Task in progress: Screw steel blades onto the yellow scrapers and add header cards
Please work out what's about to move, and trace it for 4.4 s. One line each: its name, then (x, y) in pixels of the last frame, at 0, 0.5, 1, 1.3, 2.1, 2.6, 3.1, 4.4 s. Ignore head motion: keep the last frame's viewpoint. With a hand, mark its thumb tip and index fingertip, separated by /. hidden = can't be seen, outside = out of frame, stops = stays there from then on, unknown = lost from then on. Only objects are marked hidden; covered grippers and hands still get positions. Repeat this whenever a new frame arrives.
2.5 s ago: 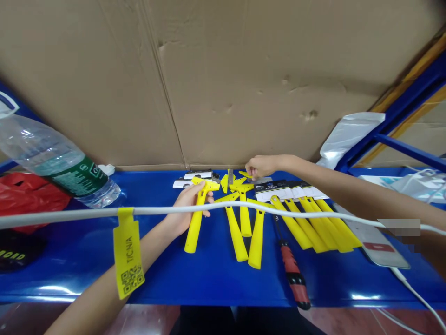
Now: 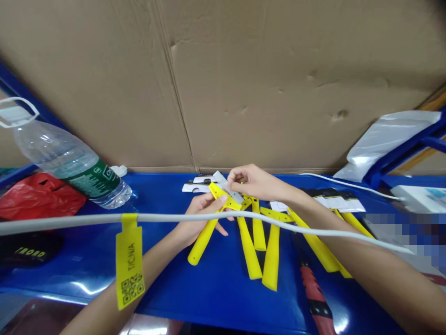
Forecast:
yellow scraper handle: (208, 229) (208, 230) (208, 232) (208, 232) (201, 218) (204, 224) (207, 225) (214, 231)
steel blade: (227, 186) (227, 188) (226, 194) (224, 195) (208, 182) (213, 187) (217, 187) (225, 191)
yellow clamp plate: hidden hidden hidden hidden (232, 188) (242, 157) (239, 160) (222, 193)
left hand: (231, 199)/(232, 202) (230, 197)/(231, 203) (231, 197)/(230, 204) (230, 197)/(228, 204) (215, 184)/(214, 191) (221, 188)/(219, 196) (225, 190)/(221, 198) (230, 198)/(231, 202)
right hand: (226, 189)/(230, 191) (225, 191)/(230, 193) (224, 194)/(229, 197) (224, 189)/(229, 198) (236, 189)/(234, 189) (237, 164)/(237, 137) (239, 158)/(245, 163) (220, 195)/(228, 194)

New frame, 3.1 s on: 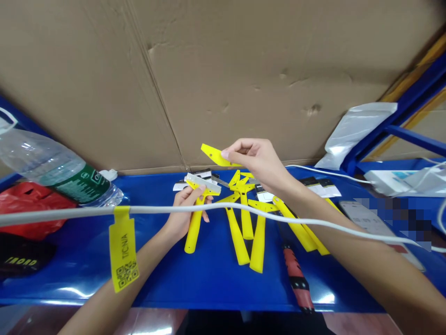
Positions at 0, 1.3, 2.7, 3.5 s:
yellow scraper handle: (197, 219) (203, 223) (228, 185) (219, 200)
steel blade: (203, 183) (211, 186) (234, 140) (220, 159)
yellow clamp plate: (220, 156) (210, 188) (232, 151) (220, 168)
crumpled white tissue: (109, 175) (109, 175) hidden (168, 275)
left hand: (211, 185)/(209, 194) (216, 192)/(219, 197) unknown
right hand: (218, 154)/(226, 158) (207, 190)/(215, 189) (227, 156)/(239, 157) (216, 171)/(227, 171)

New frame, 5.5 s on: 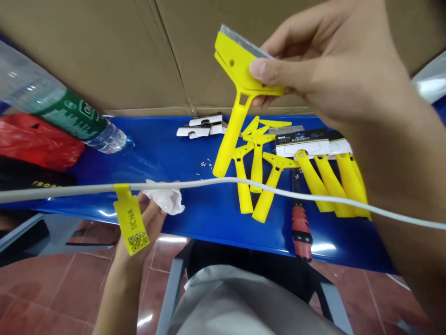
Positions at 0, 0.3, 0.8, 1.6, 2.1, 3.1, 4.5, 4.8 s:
yellow scraper handle: (235, 126) (233, 130) (230, 139) (233, 147) (228, 165) (214, 183) (241, 145) (240, 145)
steel blade: (247, 45) (250, 38) (238, 64) (238, 69) (221, 113) hidden (241, 64) (237, 76)
yellow clamp plate: (245, 68) (246, 65) (236, 85) (235, 88) (222, 123) (212, 141) (241, 81) (238, 91)
crumpled white tissue: (164, 196) (108, 176) (74, 178) stops
small screw: hidden hidden hidden hidden (185, 102) (223, 141) hidden hidden
left hand: (163, 193)/(164, 186) (111, 176)/(102, 174) (144, 166)/(151, 168) (204, 178)/(203, 180) (194, 107)/(186, 113) (230, 147)/(222, 144) (202, 166)/(202, 165) (201, 163)/(199, 164)
right hand: (246, 76)/(251, 74) (247, 75)/(254, 75) (227, 90)/(243, 96) (228, 95)/(240, 99) (224, 123)/(226, 127) (220, 144)/(218, 150) (248, 79)/(244, 86) (244, 91)/(241, 96)

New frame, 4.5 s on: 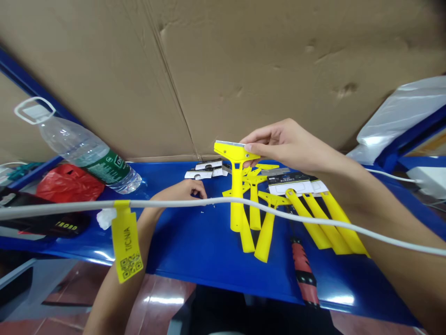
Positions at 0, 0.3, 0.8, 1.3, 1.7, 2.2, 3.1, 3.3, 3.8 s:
yellow scraper handle: (238, 191) (237, 190) (237, 196) (226, 214) (227, 213) (228, 207) (220, 174) (219, 171) (222, 158)
steel blade: (233, 143) (231, 148) (229, 156) (220, 176) (220, 174) (220, 171) (231, 135) (227, 137) (235, 134)
yellow clamp plate: (234, 152) (233, 156) (231, 163) (220, 182) (222, 181) (221, 178) (229, 143) (227, 143) (231, 140)
left hand: (206, 205)/(207, 203) (206, 202)/(204, 202) (205, 180)/(201, 180) (211, 179)/(207, 178) (215, 184)/(211, 181) (215, 180)/(208, 175) (209, 169)/(202, 141) (225, 173)/(232, 144) unknown
right hand: (238, 152)/(236, 153) (237, 157)/(235, 157) (235, 162)/(231, 164) (221, 180)/(219, 183) (222, 178)/(222, 182) (221, 178)/(223, 175) (237, 144)/(236, 142) (235, 147)/(234, 145) (235, 143)/(237, 142)

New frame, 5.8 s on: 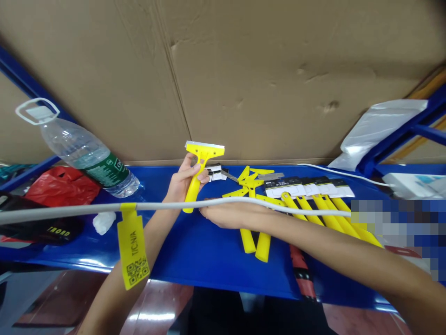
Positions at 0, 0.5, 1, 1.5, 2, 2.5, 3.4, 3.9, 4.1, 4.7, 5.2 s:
yellow scraper handle: (195, 181) (201, 184) (212, 197) (212, 198) (209, 196) (209, 195) (203, 192) stops
steel blade: (206, 145) (213, 150) (223, 160) (223, 161) (220, 158) (221, 158) (217, 151) stops
yellow clamp plate: (205, 152) (211, 156) (223, 167) (223, 168) (220, 164) (221, 164) (218, 159) stops
small metal nut: hidden (225, 178) (235, 167) (233, 167) (231, 166) (231, 166) (230, 160) (230, 159) (230, 160) (229, 165) (229, 167)
left hand: (203, 167)/(198, 154) (212, 169)/(205, 160) (226, 178)/(221, 167) (225, 178)/(219, 167) (222, 175)/(216, 166) (222, 175)/(216, 166) (217, 172)/(213, 160) (215, 172)/(211, 159) (216, 173)/(211, 161) stops
right hand: (215, 216)/(211, 223) (230, 181)/(228, 187) (237, 169)/(234, 171) (235, 168)/(235, 170) (233, 166)/(233, 169) (231, 167)/(233, 168) (232, 160)/(233, 162) (231, 159)/(231, 161) (230, 160)/(231, 162) (226, 173)/(233, 165) (226, 175)/(231, 166)

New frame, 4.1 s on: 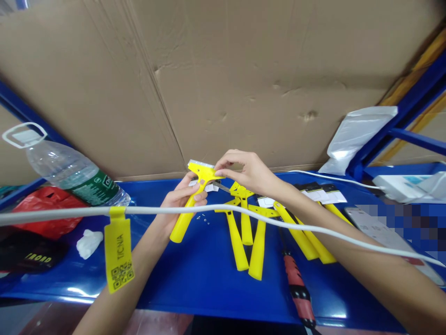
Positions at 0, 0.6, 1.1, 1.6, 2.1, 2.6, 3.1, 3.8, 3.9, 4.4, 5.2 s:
steel blade: (203, 165) (203, 165) (205, 166) (207, 167) (208, 169) (210, 170) (212, 173) (201, 164) (201, 163) (204, 166) (204, 167)
yellow clamp plate: (204, 172) (203, 172) (204, 173) (206, 174) (208, 175) (209, 178) (211, 179) (201, 171) (201, 171) (203, 174) (204, 174)
small metal nut: (215, 173) (213, 179) (214, 180) (216, 181) (216, 183) (218, 185) (219, 186) (211, 178) (211, 177) (215, 177) (217, 178)
left hand: (202, 186)/(198, 174) (201, 187)/(197, 174) (203, 188)/(198, 176) (205, 189)/(202, 177) (208, 191)/(203, 179) (211, 192)/(206, 181) (211, 194)/(208, 181) (200, 187)/(198, 175) (199, 186)/(196, 174) (201, 188)/(198, 176) (205, 189)/(202, 176)
right hand: (215, 173)/(217, 175) (210, 186)/(218, 177) (211, 189)/(217, 178) (212, 186)/(220, 180) (210, 186)/(223, 183) (212, 189)/(226, 185) (214, 189)/(229, 184) (210, 179)/(217, 181) (210, 178)/(216, 181) (208, 182)/(219, 176) (216, 179)/(219, 180)

